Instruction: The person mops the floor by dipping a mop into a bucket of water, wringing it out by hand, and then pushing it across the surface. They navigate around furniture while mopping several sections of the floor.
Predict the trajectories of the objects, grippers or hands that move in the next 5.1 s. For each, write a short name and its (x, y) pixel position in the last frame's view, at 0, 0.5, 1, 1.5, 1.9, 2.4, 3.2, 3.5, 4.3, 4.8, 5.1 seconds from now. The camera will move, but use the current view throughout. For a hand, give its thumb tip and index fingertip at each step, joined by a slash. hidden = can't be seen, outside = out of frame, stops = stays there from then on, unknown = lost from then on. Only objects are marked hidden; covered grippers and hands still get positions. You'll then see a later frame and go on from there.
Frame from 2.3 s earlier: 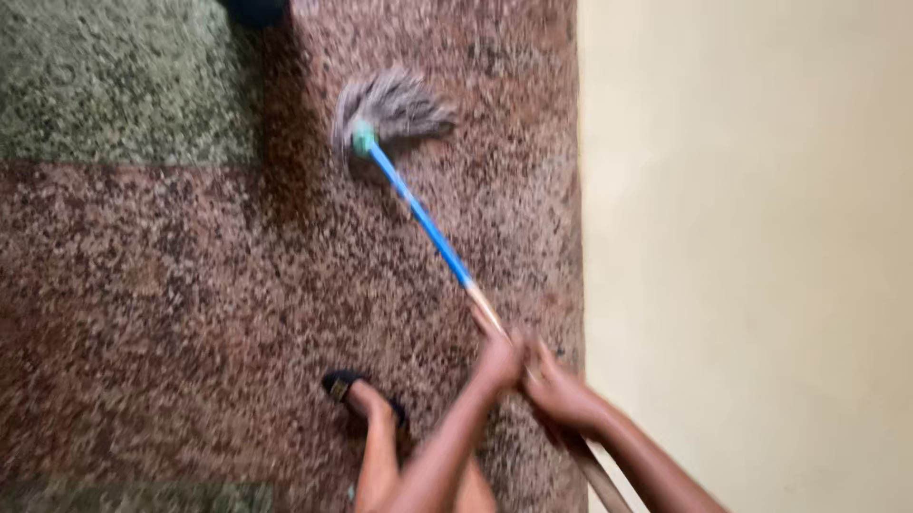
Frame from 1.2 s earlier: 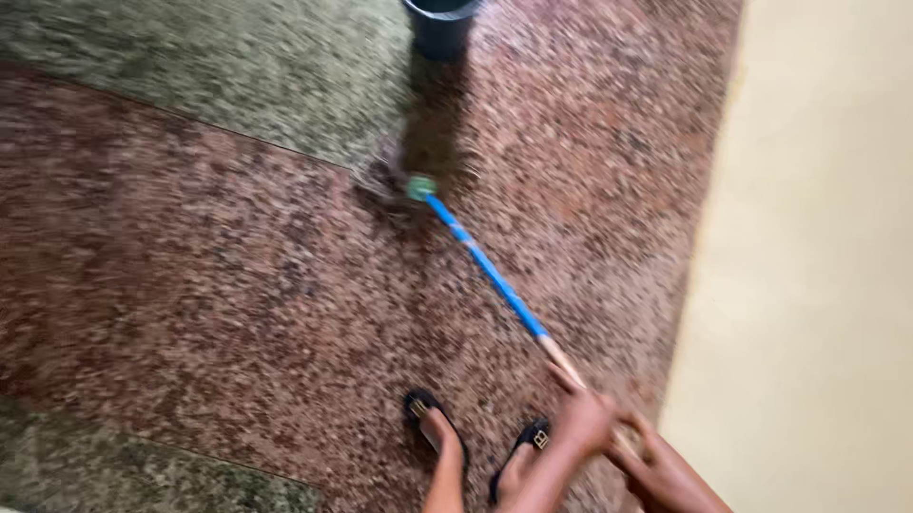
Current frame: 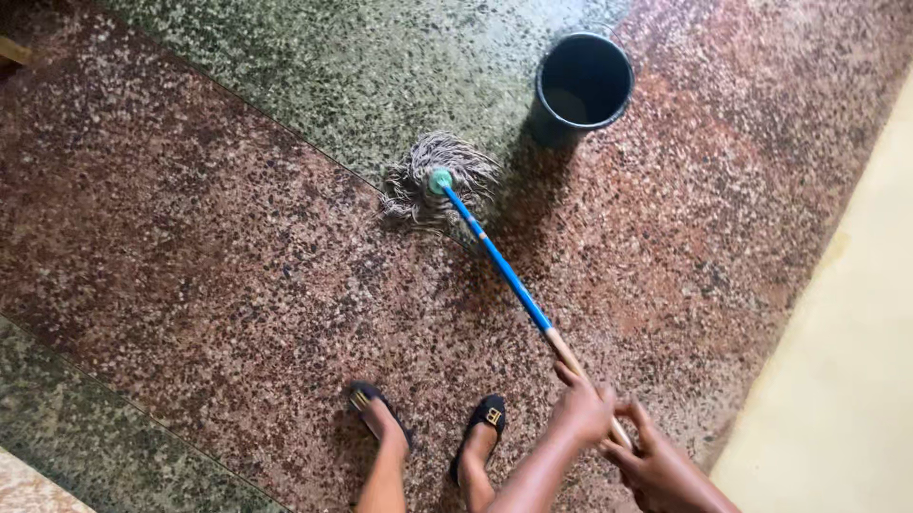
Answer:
string mop with blue and wooden handle: (532, 309) (388, 194) (428, 200) (287, 105) (309, 124) (243, 54) (182, 39) outside outside (209, 24) (149, 25)
left hand: (606, 386)/(544, 357) (459, 259)/(418, 250) (501, 263)/(469, 261) (361, 163)/(330, 160) (391, 173)/(349, 172) (325, 104)/(297, 112) (253, 91)/(241, 104) (206, 53)/(183, 66) (188, 41)/(161, 64) (281, 60)/(258, 72) (229, 77)/(214, 84)
right hand: (595, 443)/(605, 416) (435, 301)/(449, 277) (474, 298)/(486, 286) (333, 195)/(361, 169) (359, 192)/(375, 176) (296, 143)/(321, 116) (244, 127)/(257, 101) (158, 70)/(172, 47) (151, 50)/(162, 34) (228, 93)/(248, 75) (186, 106)/(205, 70)

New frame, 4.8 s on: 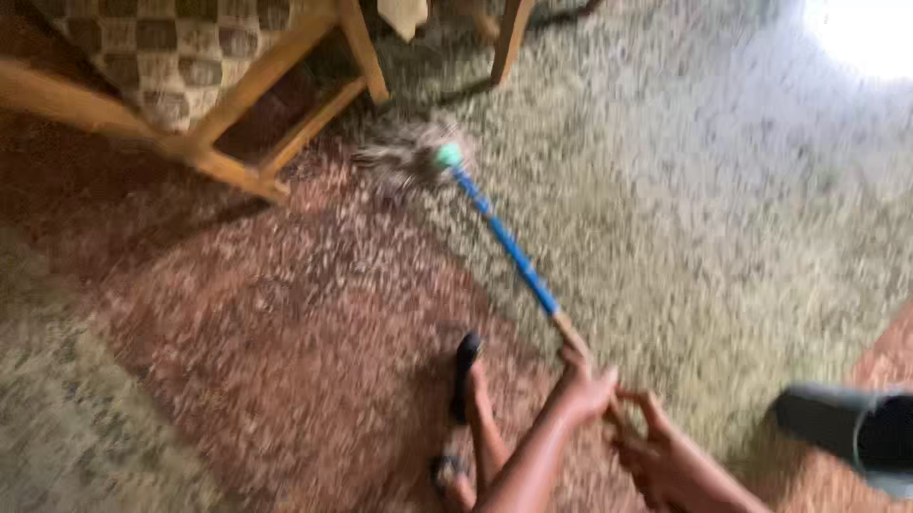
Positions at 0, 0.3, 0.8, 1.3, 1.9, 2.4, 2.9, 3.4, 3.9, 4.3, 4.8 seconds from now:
string mop with blue and wooden handle: (541, 294) (473, 267) (441, 328) (515, 336) (445, 384) (542, 429) (516, 479) outside outside outside outside
left hand: (604, 353)/(550, 328) (523, 328)/(487, 308) (504, 394)/(454, 370) (577, 413)/(525, 373) (516, 473)/(458, 430) outside/(534, 470) outside outside outside outside outside
right hand: (590, 429)/(593, 389) (514, 397)/(532, 350) (504, 462)/(516, 417) (561, 492)/(587, 449) outside/(513, 506) outside outside outside outside outside outside

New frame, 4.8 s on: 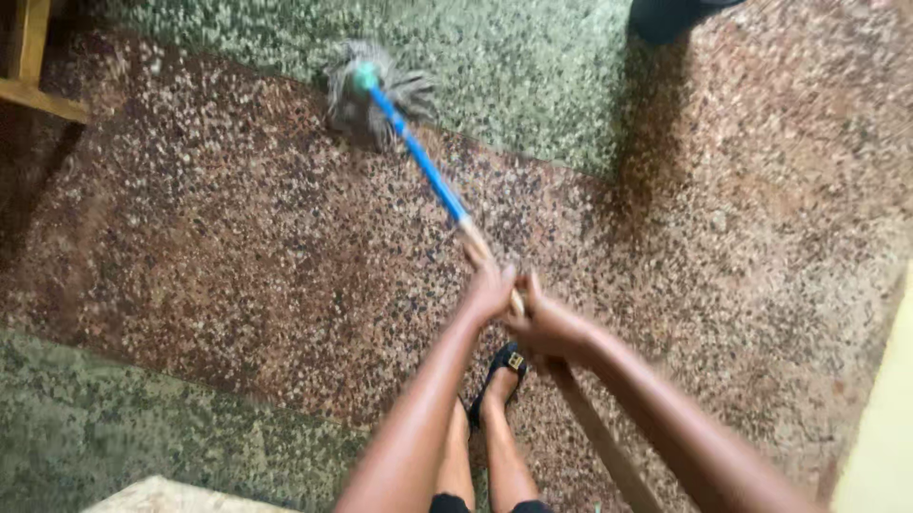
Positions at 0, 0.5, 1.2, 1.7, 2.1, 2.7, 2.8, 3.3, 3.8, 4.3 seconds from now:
string mop with blue and wooden handle: (449, 202) (573, 300) (544, 288) (611, 265) (583, 267) (651, 329) (627, 295) (599, 319) (673, 363) (655, 346)
left hand: (516, 268)/(469, 251) (643, 389)/(631, 392) (607, 366)/(546, 328) (657, 338)/(598, 299) (621, 332)/(568, 299) (715, 415)/(644, 374) (680, 368)/(617, 332) (656, 400)/(602, 358) (729, 462)/(670, 417) (701, 439)/(641, 387)
right hand: (510, 327)/(523, 284) (630, 443)/(643, 413) (604, 426)/(612, 387) (658, 391)/(676, 357) (632, 393)/(656, 349) (720, 474)/(731, 448) (687, 430)/(703, 396) (654, 463)/(670, 429) outside/(737, 494) (705, 491)/(713, 451)

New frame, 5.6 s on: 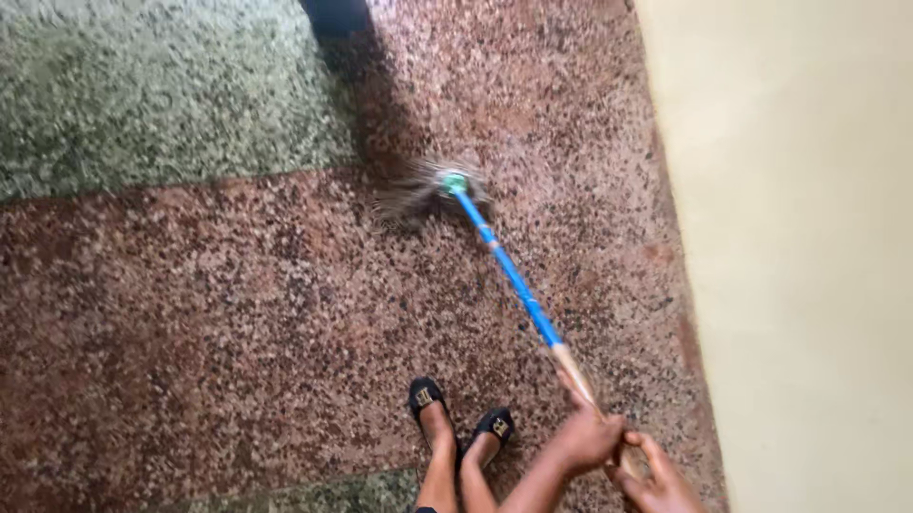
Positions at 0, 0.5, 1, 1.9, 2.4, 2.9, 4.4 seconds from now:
string mop with blue and wooden handle: (542, 322) (496, 185) (586, 311) (618, 256) (638, 232) (622, 238) (740, 266)
left hand: (618, 414)/(613, 426) (552, 264)/(517, 252) (662, 394)/(590, 362) (686, 335)/(641, 318) (703, 310)/(636, 286) (686, 325)/(661, 333) (810, 354)/(778, 365)
right hand: (612, 465)/(621, 432) (543, 309)/(570, 268) (663, 442)/(665, 413) (694, 383)/(701, 350) (707, 357)/(720, 325) (699, 365)/(712, 340) (832, 395)/(828, 380)

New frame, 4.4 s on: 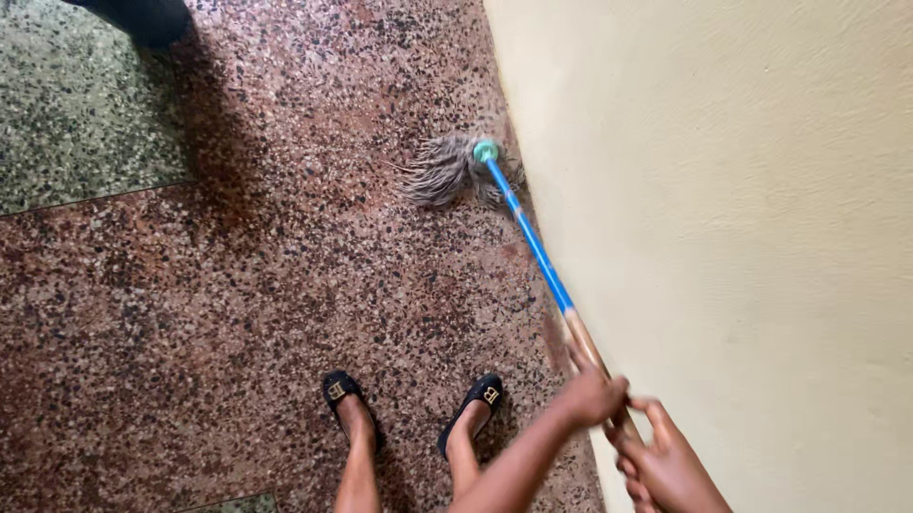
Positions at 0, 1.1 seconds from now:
string mop with blue and wooden handle: (558, 289) (529, 324)
left hand: (619, 378)/(601, 386) (607, 416)/(541, 377)
right hand: (613, 429)/(619, 409) (619, 457)/(627, 434)

